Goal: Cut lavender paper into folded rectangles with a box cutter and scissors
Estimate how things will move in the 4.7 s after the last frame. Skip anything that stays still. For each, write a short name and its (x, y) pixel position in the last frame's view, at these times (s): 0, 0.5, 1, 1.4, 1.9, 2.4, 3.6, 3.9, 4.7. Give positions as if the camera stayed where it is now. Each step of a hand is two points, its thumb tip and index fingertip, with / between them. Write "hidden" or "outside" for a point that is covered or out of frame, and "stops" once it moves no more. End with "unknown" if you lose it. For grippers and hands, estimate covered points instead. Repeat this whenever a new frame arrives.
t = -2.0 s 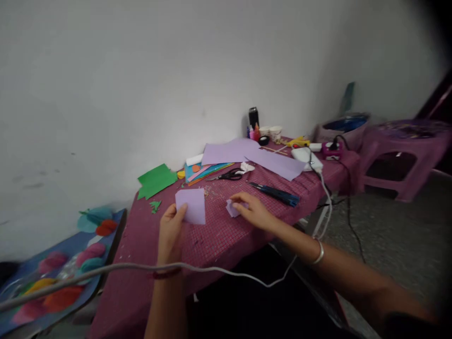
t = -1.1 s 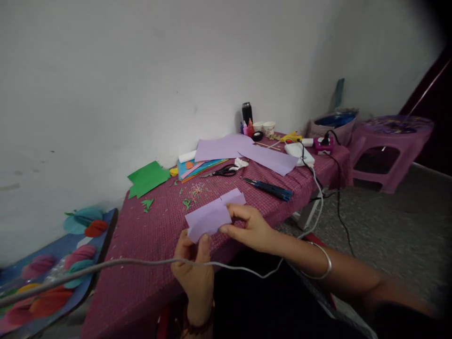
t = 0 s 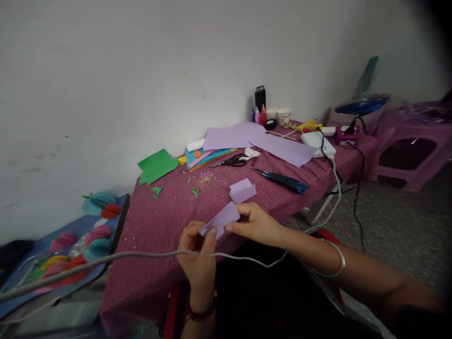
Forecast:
small lavender paper piece: (220, 221) (221, 223) (221, 224) (217, 226) (201, 227) (213, 241) (214, 194) hidden hidden
stack of folded lavender rectangles: (242, 191) (242, 191) (242, 191) (242, 191) (239, 187) (237, 194) (217, 194) (217, 193) (212, 193)
left hand: (212, 230)/(206, 233) (210, 236)/(204, 230) (206, 235)/(204, 236) (194, 235)/(189, 227) (195, 230)/(194, 234) (204, 246)/(204, 245) (214, 197)/(213, 196) (215, 201)/(212, 182) (207, 199)/(206, 187)
right hand: (223, 231)/(222, 228) (225, 227)/(227, 229) (224, 230)/(225, 230) (223, 226)/(231, 229) (238, 206)/(236, 201) (241, 197)/(232, 190) (219, 180)/(213, 181) (222, 175)/(216, 177) (220, 194)/(212, 182)

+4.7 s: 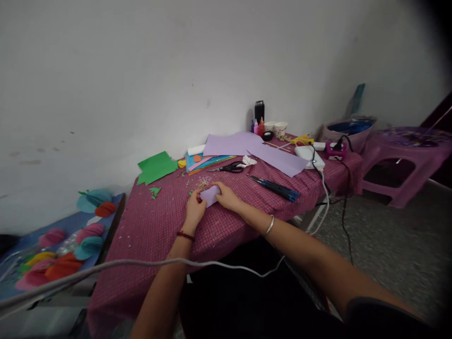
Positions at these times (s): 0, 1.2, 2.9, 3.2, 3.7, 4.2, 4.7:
stack of folded lavender rectangles: (210, 196) (204, 194) (210, 205) (214, 194) (212, 196) (208, 194) (213, 191)
left hand: (205, 202)/(205, 190) (214, 200)/(212, 192) unknown
right hand: (217, 197)/(211, 185) (209, 195)/(210, 193) (207, 196)/(210, 199) (215, 185)/(218, 188) stops

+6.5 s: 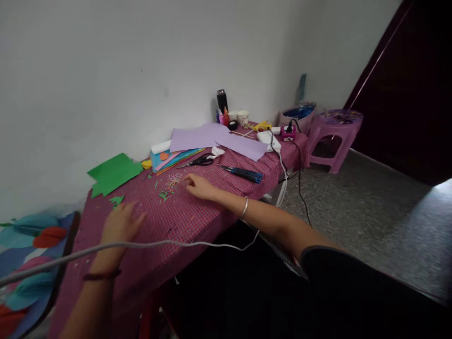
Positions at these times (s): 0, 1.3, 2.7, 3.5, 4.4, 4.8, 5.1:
long lavender paper strip: (242, 146) (183, 223) (223, 258) (170, 208) (186, 214) (180, 222) (176, 224)
left hand: (152, 208)/(148, 200) (180, 248)/(184, 234) (218, 263)/(229, 255) (166, 216)/(171, 215) (185, 227)/(186, 225) (175, 220)/(172, 214) (174, 221)/(171, 214)
right hand: (191, 181)/(187, 175) (224, 214)/(214, 213) (193, 199)/(193, 207) unknown

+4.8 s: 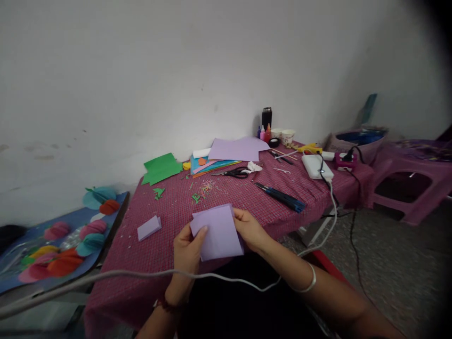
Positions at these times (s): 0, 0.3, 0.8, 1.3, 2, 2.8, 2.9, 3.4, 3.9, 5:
long lavender paper strip: (218, 233) (215, 233) (215, 233) (216, 236) (215, 242) (206, 225) (206, 219) (208, 227) stops
left hand: (207, 227)/(204, 219) (206, 227)/(203, 219) (207, 228)/(204, 222) (207, 229)/(205, 223) (207, 238)/(206, 244) (200, 225)/(198, 230) (197, 226)/(198, 229) (194, 228)/(195, 217) (193, 229)/(198, 224) (191, 229)/(196, 223)
right hand: (222, 218)/(216, 219) (219, 221)/(212, 221) (232, 210)/(219, 217) (223, 217)/(217, 222) (221, 226)/(216, 231) (207, 234)/(204, 224) (200, 249)/(198, 233) (226, 261)/(217, 234) (221, 235)/(218, 215) (214, 242)/(218, 213)

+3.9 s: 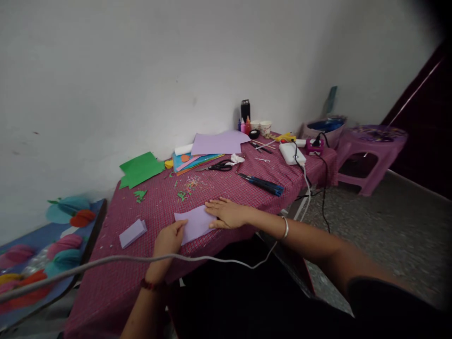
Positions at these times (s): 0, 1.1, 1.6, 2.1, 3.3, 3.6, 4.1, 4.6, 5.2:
blue and black box cutter: (263, 185) (263, 185) (249, 180) (258, 213) (240, 258) (247, 255) (256, 248) (259, 259) (255, 255)
left hand: (182, 227)/(186, 221) (179, 227)/(184, 221) (178, 228)/(180, 224) (209, 211)/(208, 201) (208, 211)/(208, 201) (208, 211)/(208, 201) (213, 225)/(208, 202) (215, 233)/(212, 212) (216, 237)/(212, 213)
right hand: (210, 228)/(205, 210) (204, 236)/(206, 208) (248, 192)/(246, 181) (260, 213)/(254, 214) (235, 256)/(231, 254) (241, 254)/(239, 252) (253, 248)/(250, 250) (257, 253)/(252, 261) (252, 248)/(244, 255)

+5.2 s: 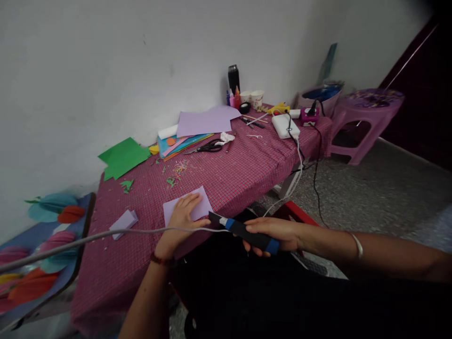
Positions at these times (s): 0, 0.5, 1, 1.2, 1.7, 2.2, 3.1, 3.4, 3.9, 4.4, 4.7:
blue and black box cutter: (246, 234) (250, 237) (244, 234) (245, 235) (245, 232) (246, 234) (245, 231) (247, 233) (243, 224) (236, 220) (234, 215)
left hand: (208, 220)/(203, 197) (206, 218)/(201, 198) (204, 217)/(201, 199) (201, 214)/(201, 199) (198, 212)/(201, 200) (199, 211)/(198, 199) (199, 209)/(199, 200) (199, 209)/(200, 200) (202, 213)/(201, 200) (208, 223)/(200, 196) (208, 221)/(199, 195)
right hand: (243, 227)/(236, 234) (249, 234)/(240, 240) (244, 230)/(237, 237) (246, 234)/(238, 240) (244, 230)/(237, 237) (246, 233)/(238, 241) (246, 229)/(238, 237) (248, 232)/(239, 239) (241, 222)/(235, 228) (239, 223)/(230, 219) (235, 218)/(229, 215)

